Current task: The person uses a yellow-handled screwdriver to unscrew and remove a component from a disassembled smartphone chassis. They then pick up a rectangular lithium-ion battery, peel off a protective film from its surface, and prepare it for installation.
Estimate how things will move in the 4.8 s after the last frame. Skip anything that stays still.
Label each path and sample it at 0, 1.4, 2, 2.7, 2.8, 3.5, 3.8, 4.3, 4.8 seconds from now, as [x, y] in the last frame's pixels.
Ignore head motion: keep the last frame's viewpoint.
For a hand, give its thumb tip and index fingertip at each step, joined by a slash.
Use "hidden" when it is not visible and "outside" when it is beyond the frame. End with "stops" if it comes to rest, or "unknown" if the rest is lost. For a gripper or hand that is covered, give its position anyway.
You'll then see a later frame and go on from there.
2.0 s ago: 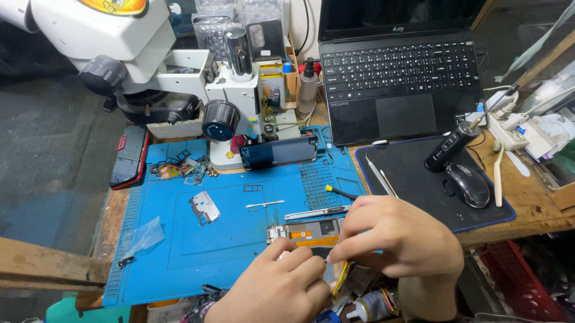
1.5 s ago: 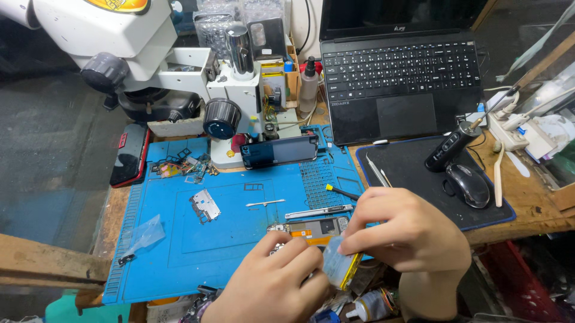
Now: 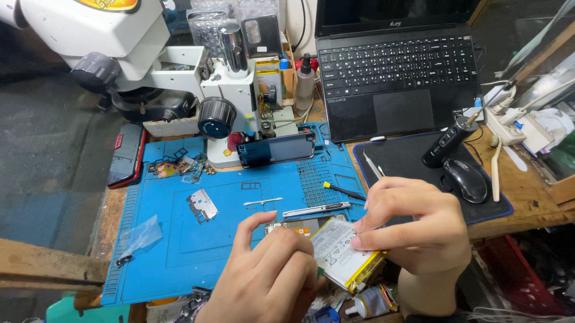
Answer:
silver phone battery with yellow edges: [346, 254] [352, 266] [352, 268] [352, 283] [354, 288] [343, 313] [341, 312] [341, 307] [347, 305]
left hand: [314, 274]/[305, 274] [328, 301]/[324, 292] [327, 300]/[324, 294] [322, 315]/[317, 311] [327, 322]/[331, 314] outside outside outside [318, 318]/[318, 314]
right hand: [361, 252]/[361, 240] [366, 261]/[366, 249] [359, 257]/[364, 251] [365, 274]/[365, 272] [370, 294]/[370, 286] outside outside outside/[394, 316] outside/[398, 317]

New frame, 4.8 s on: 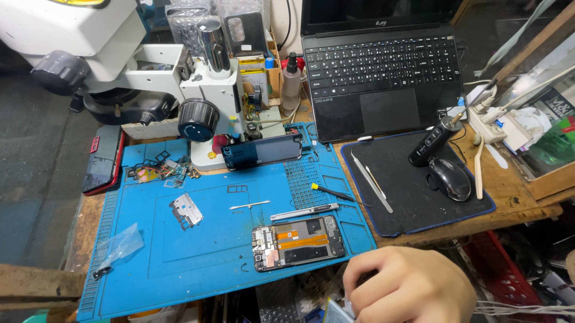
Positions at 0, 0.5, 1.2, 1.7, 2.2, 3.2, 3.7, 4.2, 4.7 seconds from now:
silver phone battery with yellow edges: [339, 313] [351, 305] [379, 307] [373, 274] [363, 230] [343, 247] [336, 241] [342, 248] [338, 252]
left hand: [309, 320]/[309, 317] [300, 309]/[300, 306] [273, 298]/[271, 296] [316, 295]/[290, 283] [297, 257]/[287, 248] [307, 256]/[303, 245] [309, 255]/[300, 240] [314, 266]/[289, 243] [318, 272]/[300, 244]
right hand: outside/[391, 322] outside/[394, 320] outside/[404, 301] [391, 270]/[395, 251] [389, 225]/[387, 208] [343, 250]/[350, 231] [336, 246]/[348, 226] [355, 256]/[348, 228] [356, 253]/[343, 222]

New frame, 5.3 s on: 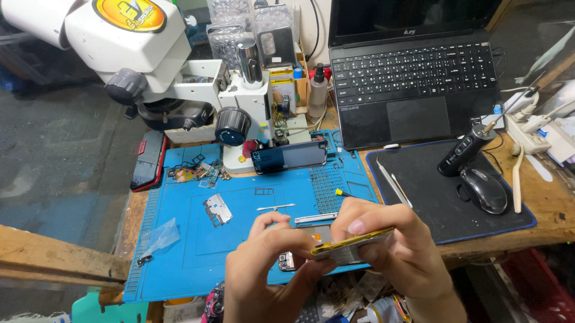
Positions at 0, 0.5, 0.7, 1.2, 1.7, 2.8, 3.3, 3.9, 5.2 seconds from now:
silver phone battery with yellow edges: [351, 248] [360, 256] [358, 254] [362, 261] [368, 261] [367, 301] [334, 296] [330, 269] [347, 276]
left hand: [329, 261]/[313, 248] [333, 263]/[333, 250] [328, 262]/[329, 251] [334, 265]/[336, 250] [336, 273]/[339, 256] [325, 314]/[341, 288] [328, 302]/[334, 279] [300, 276]/[307, 263] [339, 267]/[330, 270]
right hand: [369, 250]/[357, 228] [374, 265]/[368, 242] [378, 265]/[369, 242] [376, 277]/[368, 251] [381, 281]/[370, 253] outside/[371, 314] [355, 297]/[354, 288] [341, 275]/[341, 257] [375, 260]/[365, 260]

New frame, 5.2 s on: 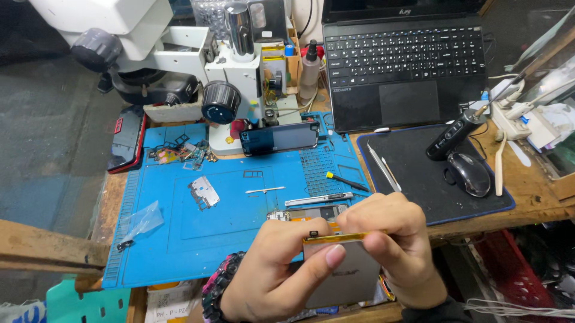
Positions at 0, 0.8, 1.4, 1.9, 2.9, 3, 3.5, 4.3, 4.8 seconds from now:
silver phone battery with yellow edges: [346, 265] [368, 304] [372, 294] [363, 293] [332, 251] [325, 247] [329, 257] [321, 255] [326, 246]
left hand: [338, 255]/[327, 257] [366, 320]/[337, 304] [374, 312]/[360, 286] [369, 308]/[353, 289] [340, 259]/[349, 258] [341, 253]/[349, 258] [314, 287]/[340, 287] [305, 269]/[331, 269] [332, 258]/[350, 260]
right hand: [380, 249]/[362, 248] [405, 295]/[396, 282] [394, 299]/[371, 282] [395, 292]/[368, 276] [367, 276]/[381, 266] [367, 273]/[381, 266] [383, 300]/[395, 287] [390, 312]/[401, 245] [370, 288]/[399, 261]

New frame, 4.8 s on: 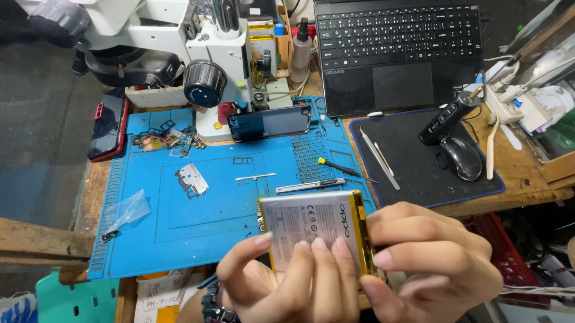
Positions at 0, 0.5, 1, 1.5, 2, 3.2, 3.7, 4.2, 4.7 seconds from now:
silver phone battery with yellow edges: [314, 235] [353, 245] [368, 252] [368, 259] [363, 279] [361, 281] [351, 261] [363, 253] [362, 259]
left hand: [322, 248]/[340, 249] [330, 226]/[342, 239] [326, 256]/[337, 239] [335, 268]/[334, 256] [327, 278]/[316, 273] [329, 275]/[324, 265] [321, 263]/[312, 247] [335, 251]/[330, 238] [319, 258]/[325, 249]
right hand: [361, 277]/[391, 249] [394, 227]/[417, 218] [412, 229]/[437, 229] [413, 246]/[436, 239] [402, 270]/[434, 265] [401, 275]/[439, 261] [372, 267]/[379, 212] [379, 258]/[388, 218] [378, 266]/[383, 226]

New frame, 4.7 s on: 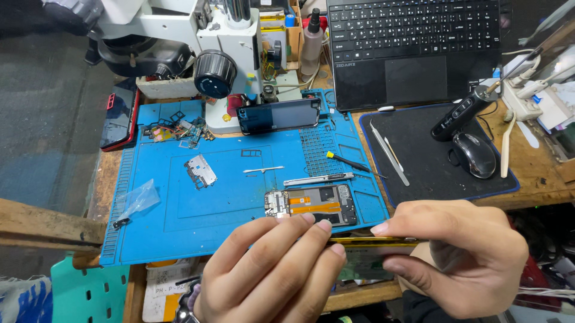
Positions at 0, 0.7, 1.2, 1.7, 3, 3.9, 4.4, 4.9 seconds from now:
silver phone battery with yellow edges: [370, 255] [366, 250] [365, 247] [363, 238] [363, 238] [356, 234] [361, 232] [368, 238]
left hand: [326, 252]/[333, 243] [321, 241]/[325, 226] [344, 235]/[322, 223] [341, 229]/[329, 214] [317, 234]/[323, 214] [321, 223]/[310, 208] [328, 237]/[311, 221] [325, 241]/[331, 235]
right hand: [385, 262]/[392, 223] [378, 255]/[384, 219] [377, 254]/[380, 218] [377, 235]/[379, 205] [381, 237]/[383, 202] [378, 230]/[375, 196] [388, 226]/[387, 189] [386, 240]/[390, 203]

